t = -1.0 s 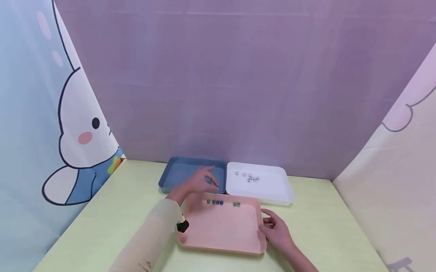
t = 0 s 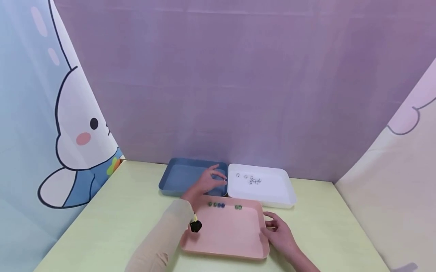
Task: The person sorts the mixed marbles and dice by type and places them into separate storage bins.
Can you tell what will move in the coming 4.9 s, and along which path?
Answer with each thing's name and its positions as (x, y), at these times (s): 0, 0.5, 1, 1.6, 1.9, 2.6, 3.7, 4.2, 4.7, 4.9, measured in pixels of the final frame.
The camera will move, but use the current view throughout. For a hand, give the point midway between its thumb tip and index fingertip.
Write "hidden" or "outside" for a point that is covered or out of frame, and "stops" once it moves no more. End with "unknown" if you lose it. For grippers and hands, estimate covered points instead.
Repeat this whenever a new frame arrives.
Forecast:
dark blue glass marble: (226, 181) (226, 181) (225, 177) (223, 172) stops
green glass marble: (210, 204) (210, 204) (210, 204) (210, 204) (210, 204) (210, 204) hidden (227, 195) (227, 184) (227, 181)
left hand: (225, 181) (226, 181) (226, 179) (218, 188) (212, 194) (206, 200) (216, 206) (226, 198) (227, 186) (227, 183)

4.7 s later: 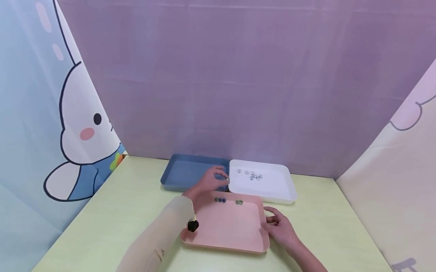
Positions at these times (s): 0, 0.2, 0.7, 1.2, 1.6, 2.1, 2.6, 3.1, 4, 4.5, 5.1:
green glass marble: (228, 180) (228, 177) (227, 176) hidden hidden hidden hidden hidden (166, 182) stops
green glass marble: (217, 199) (217, 199) (217, 199) (217, 199) (217, 199) (217, 199) (217, 199) (217, 199) hidden hidden (225, 181)
left hand: (228, 181) (228, 178) (227, 178) (225, 178) (223, 182) (220, 186) (214, 196) (211, 197) (215, 202) (223, 198) (225, 183)

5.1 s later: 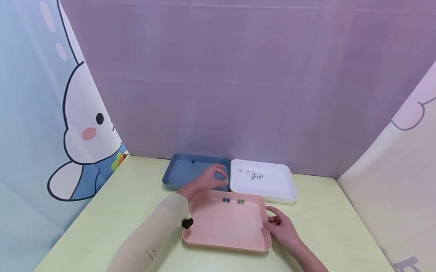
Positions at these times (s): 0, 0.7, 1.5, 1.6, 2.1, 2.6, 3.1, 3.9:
left hand: (227, 182) (229, 175) (229, 178) (229, 178) (228, 179) (228, 185) (224, 195) (223, 201)

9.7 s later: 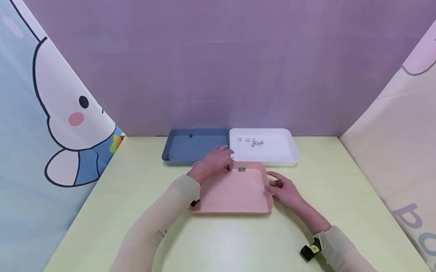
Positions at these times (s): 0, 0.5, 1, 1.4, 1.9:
blue glass marble: (230, 169) (233, 165) (235, 162) (232, 153) (229, 147)
left hand: (228, 171) (233, 173) (234, 164) (231, 155) (229, 148)

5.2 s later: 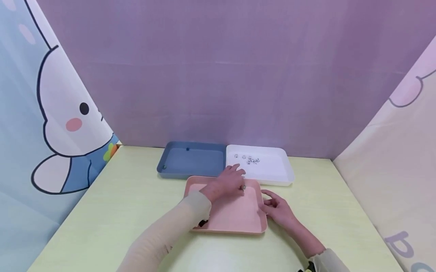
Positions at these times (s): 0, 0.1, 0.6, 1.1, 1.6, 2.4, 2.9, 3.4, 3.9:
yellow-green glass marble: hidden hidden hidden (236, 172) (227, 162) (226, 163) hidden hidden hidden
left hand: (240, 193) (241, 192) (241, 187) (234, 175) (226, 163) (225, 164) (238, 172) (249, 187) (253, 192)

